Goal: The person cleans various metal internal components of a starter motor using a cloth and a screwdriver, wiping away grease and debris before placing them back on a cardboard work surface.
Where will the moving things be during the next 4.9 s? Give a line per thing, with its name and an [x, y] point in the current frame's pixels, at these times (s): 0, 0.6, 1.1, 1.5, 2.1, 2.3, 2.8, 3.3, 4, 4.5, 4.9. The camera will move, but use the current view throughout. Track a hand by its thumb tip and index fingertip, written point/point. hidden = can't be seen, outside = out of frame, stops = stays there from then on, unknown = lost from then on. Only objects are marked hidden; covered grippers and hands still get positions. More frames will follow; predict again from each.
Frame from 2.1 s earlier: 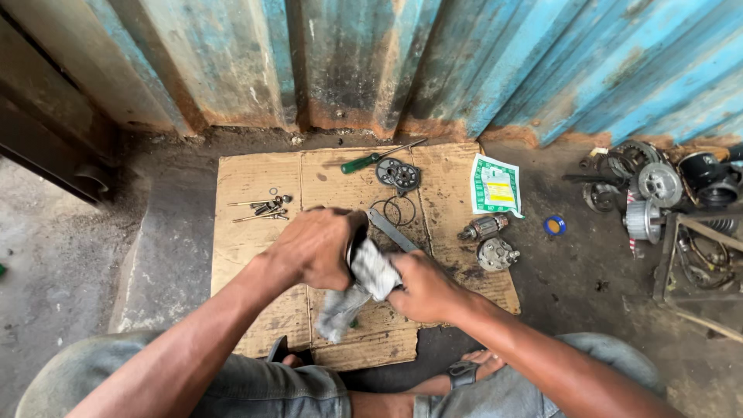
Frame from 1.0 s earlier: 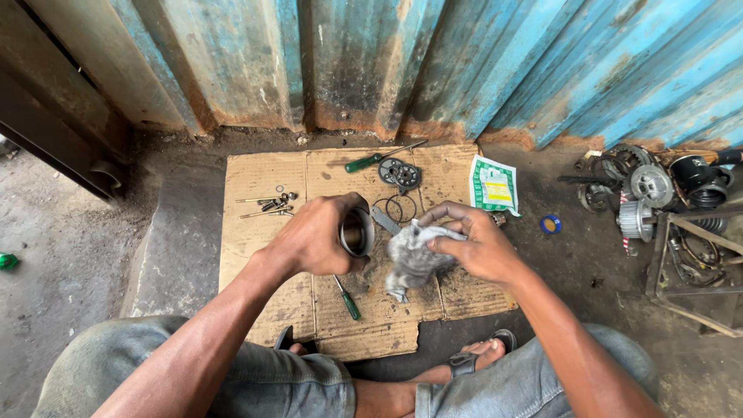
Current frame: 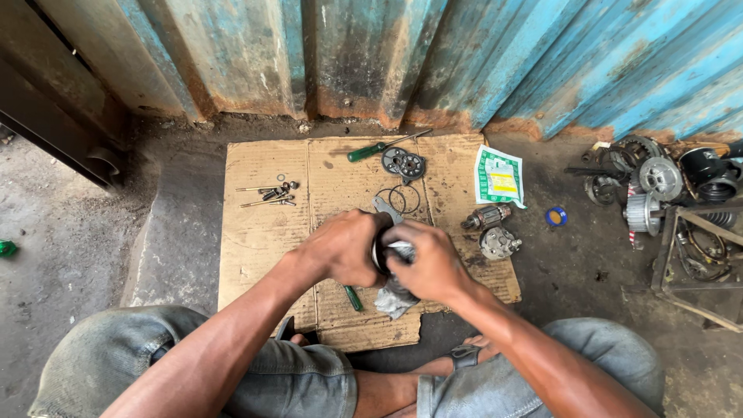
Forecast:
dark cylindrical motor housing: [380, 251] [381, 225] [404, 215] [402, 219] [404, 226] [407, 229] [410, 235] [410, 231] [384, 214] [380, 209] [391, 222]
greasy grey cloth: [397, 284] [394, 273] [386, 283] [388, 277] [384, 283] [388, 285] [411, 282] [400, 287] [421, 265] [388, 272] [384, 276]
left hand: [370, 272]/[379, 245] [386, 261]/[387, 175] [414, 252]/[395, 200] [418, 250]/[389, 211] [420, 263]/[391, 216] [421, 267]/[391, 218] [422, 274]/[398, 219] [421, 269]/[394, 219] [397, 251]/[375, 201] [375, 210]/[389, 210] [402, 246]/[387, 210]
right hand: [388, 257]/[382, 244] [406, 234]/[395, 208] [410, 231]/[410, 215] [413, 240]/[408, 233] [407, 241]/[411, 223] [411, 239]/[419, 220] [399, 243]/[419, 200] [403, 231]/[425, 189] [437, 236]/[442, 225] [404, 233]/[423, 211] [411, 234]/[419, 202]

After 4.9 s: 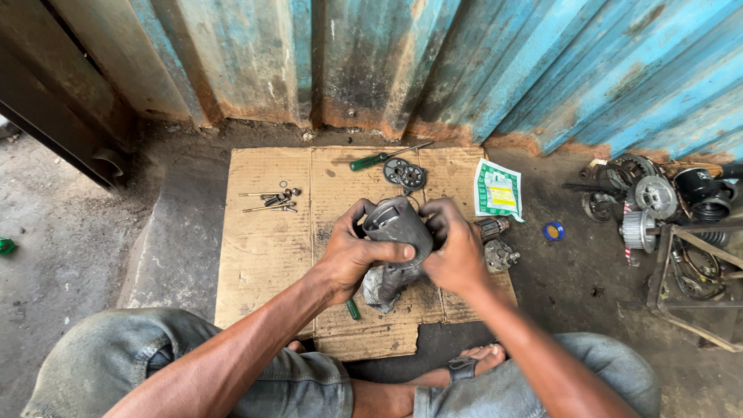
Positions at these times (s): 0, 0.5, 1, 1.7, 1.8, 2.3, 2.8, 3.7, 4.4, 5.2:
dark cylindrical motor housing: [397, 229] [398, 234] [406, 251] [414, 261] [410, 254] [399, 242] [400, 232] [390, 226] [355, 203] [366, 207]
greasy grey cloth: [388, 282] [387, 290] [389, 301] [415, 247] [406, 258] [389, 303] [385, 290] [394, 286] [406, 252] [369, 273]
left hand: [407, 252]/[392, 217] [407, 270]/[389, 227] [411, 286]/[400, 244] [418, 297]/[402, 252] [421, 290]/[395, 250] [403, 271]/[389, 231] [405, 264]/[381, 223] [400, 245]/[383, 213] [338, 174]/[355, 179] [357, 186]/[377, 202]
right hand: [415, 241]/[424, 209] [426, 233]/[429, 217] [411, 256]/[408, 247] [422, 217]/[423, 211] [418, 241]/[418, 232] [397, 256]/[397, 245] [379, 279]/[395, 238] [418, 293]/[422, 245] [416, 252]/[413, 241] [374, 250]/[374, 232]

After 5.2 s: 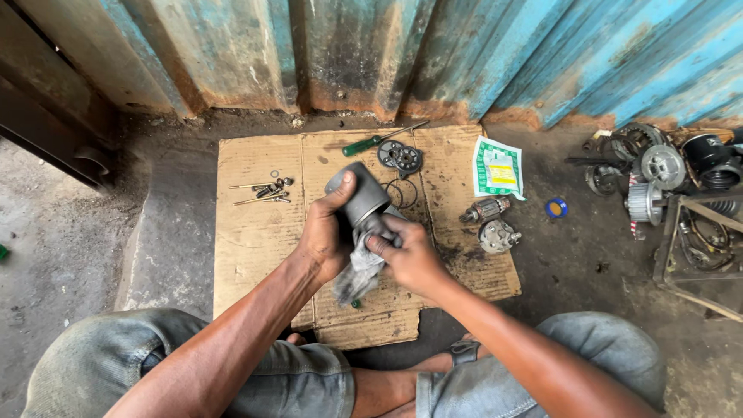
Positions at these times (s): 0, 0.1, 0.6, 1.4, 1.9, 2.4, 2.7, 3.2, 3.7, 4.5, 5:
dark cylindrical motor housing: [358, 195] [353, 205] [330, 194] [376, 208] [299, 178] [353, 190] [370, 204] [405, 187] [377, 219] [378, 218] [368, 218]
greasy grey cloth: [365, 262] [372, 247] [409, 210] [371, 250] [407, 221] [357, 229] [371, 252] [407, 226] [374, 242] [374, 259] [359, 257]
left hand: [347, 174]/[370, 190] [338, 173]/[358, 179] [302, 170]/[352, 182] [368, 189]/[385, 197] [263, 162]/[327, 165] [326, 181]/[363, 197] [352, 178]/[389, 204] [375, 191]/[380, 197] [390, 208]/[376, 219] [399, 226]/[367, 238] [361, 187]/[375, 203]
right hand: [368, 239]/[367, 221] [385, 237]/[370, 218] [424, 207]/[428, 190] [362, 262]/[359, 227] [444, 202]/[422, 193] [327, 273]/[341, 217] [351, 291]/[373, 228] [405, 229]/[394, 212] [373, 253]/[373, 242] [379, 262]/[376, 260] [373, 260]/[367, 261]

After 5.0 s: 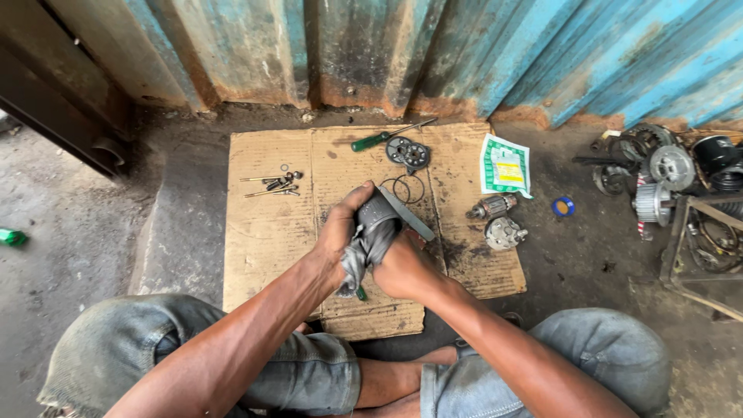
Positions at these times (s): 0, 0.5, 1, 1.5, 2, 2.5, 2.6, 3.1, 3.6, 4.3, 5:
dark cylindrical motor housing: [375, 211] [307, 179] [336, 195] [380, 205] [376, 201] [339, 187] [342, 193] [345, 190] [346, 190] [343, 192] [348, 187]
greasy grey cloth: [365, 251] [405, 252] [346, 209] [399, 218] [372, 238] [407, 248] [400, 259] stops
small blue cap of grease: [563, 207] [563, 207] [563, 207] [563, 207] [563, 207] [563, 207] [563, 207] [563, 207] [571, 193] [444, 205] [433, 212]
left hand: [369, 181]/[382, 197] [279, 153]/[321, 160] [333, 169]/[367, 180] [379, 185]/[378, 197] [359, 179]/[381, 193] [324, 157]/[336, 165] [327, 156]/[340, 168] [333, 154]/[344, 168] [334, 154]/[345, 168] [320, 165]/[346, 172] [333, 161]/[343, 172]
right hand: [379, 254]/[373, 255] [446, 226]/[424, 202] [360, 258]/[359, 227] [392, 246]/[392, 248] [371, 250]/[364, 228] [413, 271]/[401, 228] [431, 246]/[430, 217] [568, 199]/[595, 221] [557, 201]/[595, 202] [434, 221]/[452, 195] [455, 249]/[443, 219]

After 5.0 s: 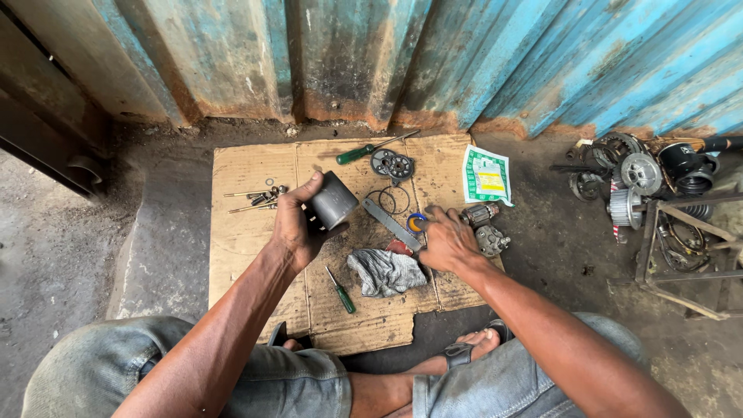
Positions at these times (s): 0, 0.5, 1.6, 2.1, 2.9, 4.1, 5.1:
dark cylindrical motor housing: [330, 201] [354, 212] [361, 218] [361, 207] stops
left hand: [315, 176]/[324, 186] [348, 211]/[348, 209] [355, 213]/[364, 209] [343, 194]/[353, 207] [345, 203]/[357, 215] [382, 229]/[341, 185] [365, 237]/[343, 189]
right hand: [437, 259]/[425, 229] [409, 239]/[395, 206] [407, 255]/[371, 199] [410, 242]/[365, 193] [392, 242]/[360, 194] [372, 248]/[386, 184] [391, 254]/[363, 194]

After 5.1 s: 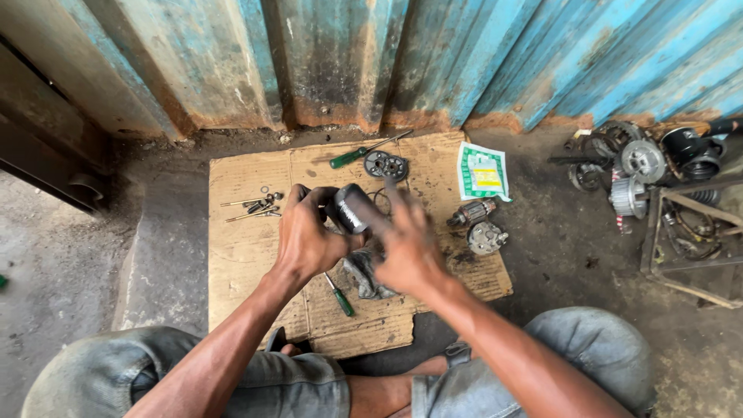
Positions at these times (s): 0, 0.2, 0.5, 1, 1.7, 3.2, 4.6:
dark cylindrical motor housing: [352, 209] [355, 211] [353, 214] [348, 203] [354, 211] [342, 224] [331, 210]
left hand: [356, 241]/[332, 193] [361, 244]/[335, 193] [362, 246]/[333, 198] [354, 235]/[322, 196] [361, 244]/[331, 200] [332, 199]/[348, 220] [305, 190]/[323, 222]
right hand: [384, 256]/[351, 197] [390, 254]/[346, 204] [390, 253]/[358, 191] [379, 250]/[367, 184] [381, 250]/[354, 192] [389, 241]/[323, 230] [387, 237]/[382, 195]

